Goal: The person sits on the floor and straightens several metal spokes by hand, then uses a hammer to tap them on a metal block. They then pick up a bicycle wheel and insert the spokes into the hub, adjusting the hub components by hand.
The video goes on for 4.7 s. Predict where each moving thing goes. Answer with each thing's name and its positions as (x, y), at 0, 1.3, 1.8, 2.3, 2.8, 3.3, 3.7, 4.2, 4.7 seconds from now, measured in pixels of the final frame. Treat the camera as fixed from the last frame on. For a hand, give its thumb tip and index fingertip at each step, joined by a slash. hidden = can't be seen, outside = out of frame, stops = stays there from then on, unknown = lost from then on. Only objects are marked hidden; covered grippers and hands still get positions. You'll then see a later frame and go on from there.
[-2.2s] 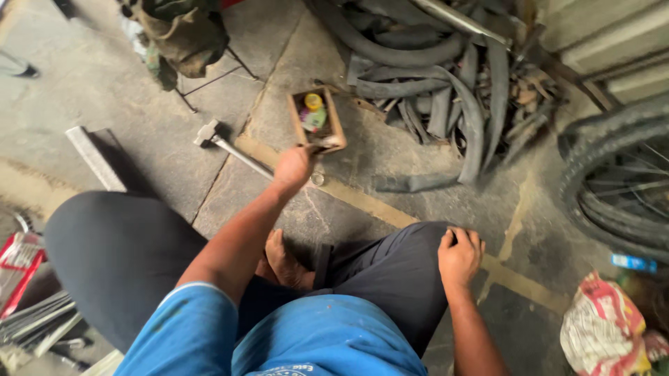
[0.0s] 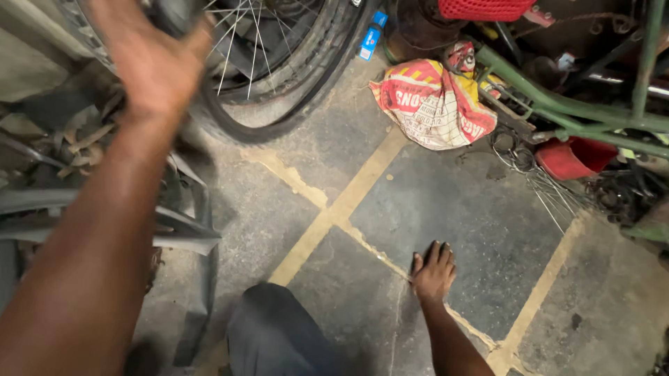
black bicycle tire: (274, 52) (382, 168) stops
spoked bicycle wheel: (251, 26) hidden hidden (277, 39) outside outside outside outside outside
right hand: (415, 247)/(439, 232) (420, 256)/(442, 239) (421, 259)/(443, 241) (421, 255)/(442, 240) (417, 258)/(432, 247) (396, 267)/(410, 258) (241, 288)/(254, 268) outside outside

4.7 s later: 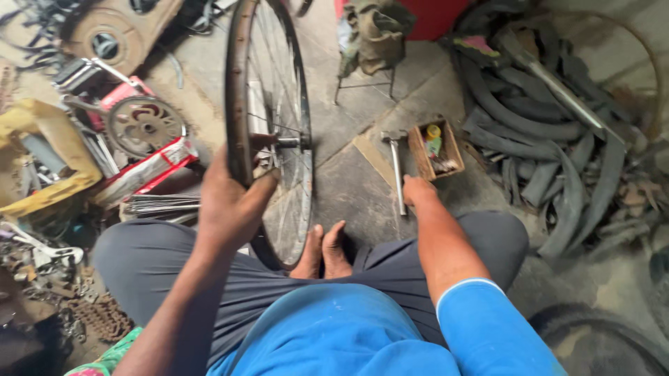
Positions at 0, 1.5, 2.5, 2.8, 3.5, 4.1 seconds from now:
spoked bicycle wheel: (272, 136) (287, 183) (238, 162) (236, 156) stops
round metal spoke key: hidden (360, 189) (245, 148) (239, 131) (248, 124) (263, 122)
left hand: (275, 172)/(265, 140) (290, 185)/(272, 127) (215, 177)/(191, 118) (213, 173)/(187, 114) (206, 174)/(183, 111) (202, 174)/(180, 111)
right hand: (406, 191)/(405, 182) (354, 190)/(360, 178) (250, 166)/(258, 147) (242, 151)/(252, 131) (245, 146)/(260, 129) (263, 141)/(272, 125)

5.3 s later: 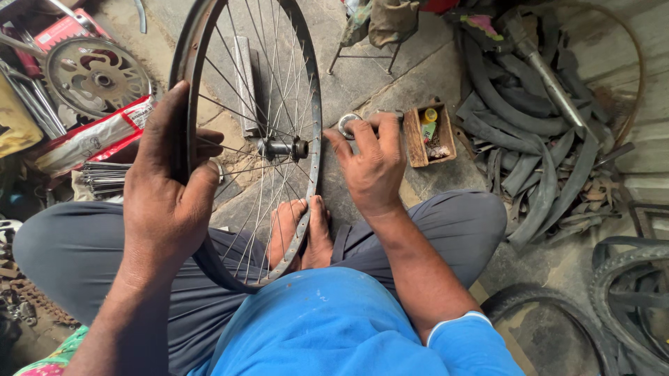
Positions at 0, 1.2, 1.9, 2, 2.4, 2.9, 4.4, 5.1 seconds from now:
round metal spoke key: (350, 125) (241, 103) (229, 90) (230, 87) (229, 99) (221, 91) (229, 66) (239, 57)
left hand: (203, 167)/(176, 88) (212, 161)/(192, 79) (216, 153)/(169, 66) (215, 153)/(145, 57) (223, 153)/(146, 68) (214, 157)/(161, 73) (206, 161)/(180, 85) (208, 161)/(190, 88)
right hand: (323, 136)/(347, 126) (245, 111)/(245, 92) (192, 83)/(234, 83) (195, 84)/(232, 78) (208, 106)/(225, 66) (230, 66)/(221, 101) (223, 80)/(236, 71) (225, 54)/(241, 57)

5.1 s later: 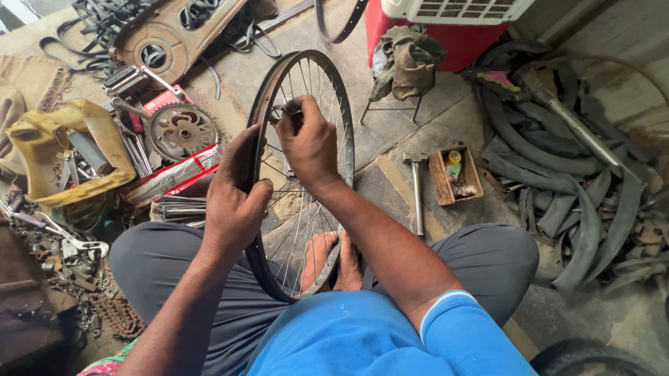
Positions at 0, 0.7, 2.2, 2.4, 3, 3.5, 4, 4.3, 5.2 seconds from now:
round metal spoke key: (290, 110) (274, 117) (286, 108) (283, 109) (284, 112) (287, 118) (282, 115) (287, 110) (297, 138)
left hand: (262, 184)/(255, 130) (260, 182)/(253, 128) (269, 184)/(263, 129) (266, 185)/(260, 129) (259, 120)/(246, 84) (259, 114)/(254, 80) (258, 113)/(248, 90) (263, 114)/(259, 74) (273, 141)/(272, 120)
right hand: (281, 107)/(291, 110) (282, 104)/(276, 104) (270, 96)/(292, 112) (272, 97)/(287, 105) (292, 100)/(279, 101) (275, 119)/(285, 118) (275, 119)/(277, 112) (291, 98)/(287, 101) (290, 149)/(297, 122)

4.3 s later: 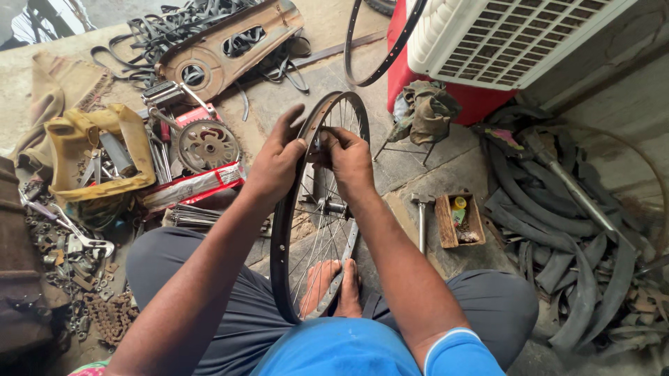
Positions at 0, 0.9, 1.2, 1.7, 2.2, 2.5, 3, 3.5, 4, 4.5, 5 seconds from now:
round metal spoke key: (319, 142) (328, 169) (331, 164) (328, 164) (331, 160) (329, 161) (334, 152) (334, 154) (324, 167) (317, 161) (328, 160)
left hand: (301, 143)/(303, 108) (310, 169)/(311, 150) (306, 172)/(304, 138) (305, 162)/(295, 136) (307, 162)/(307, 128) (303, 164)/(299, 136) (306, 162)/(304, 130) (309, 162)/(309, 127) (305, 164)/(302, 136) (301, 157)/(307, 143) (310, 143)/(306, 124)
right hand: (325, 132)/(319, 134) (321, 178)/(330, 154) (329, 159)/(326, 150) (326, 162)/(325, 147) (328, 146)/(329, 145) (328, 153)/(324, 150) (330, 146)/(329, 145) (330, 146)/(329, 143) (326, 151)/(327, 147) (313, 163)/(309, 159) (325, 153)/(324, 150)

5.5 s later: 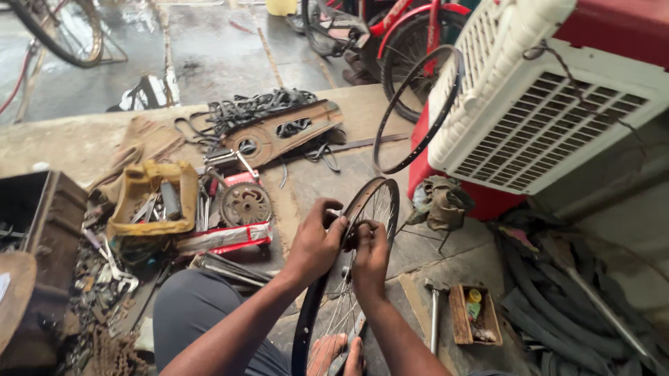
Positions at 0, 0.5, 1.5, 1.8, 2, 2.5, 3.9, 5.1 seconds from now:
spoked bicycle wheel: (345, 280) (342, 281) (344, 277) (348, 275) (349, 272) (357, 266) (355, 258) (350, 257)
round metal spoke key: (359, 234) (358, 233) (350, 233) (344, 236) (348, 231) (361, 238) hidden hidden
left hand: (341, 218)/(336, 207) (341, 220)/(336, 211) (339, 226)/(339, 216) (341, 220)/(339, 215) (338, 222)/(339, 218) (338, 209)/(333, 208) (319, 231)/(325, 236) (312, 237)/(311, 234)
right hand: (360, 225)/(356, 225) (355, 232)/(355, 222) (350, 230)/(343, 235) (349, 230)/(347, 228) (349, 231)/(347, 228) (364, 243)/(365, 235) (478, 324)/(482, 321) (331, 258)/(323, 243)

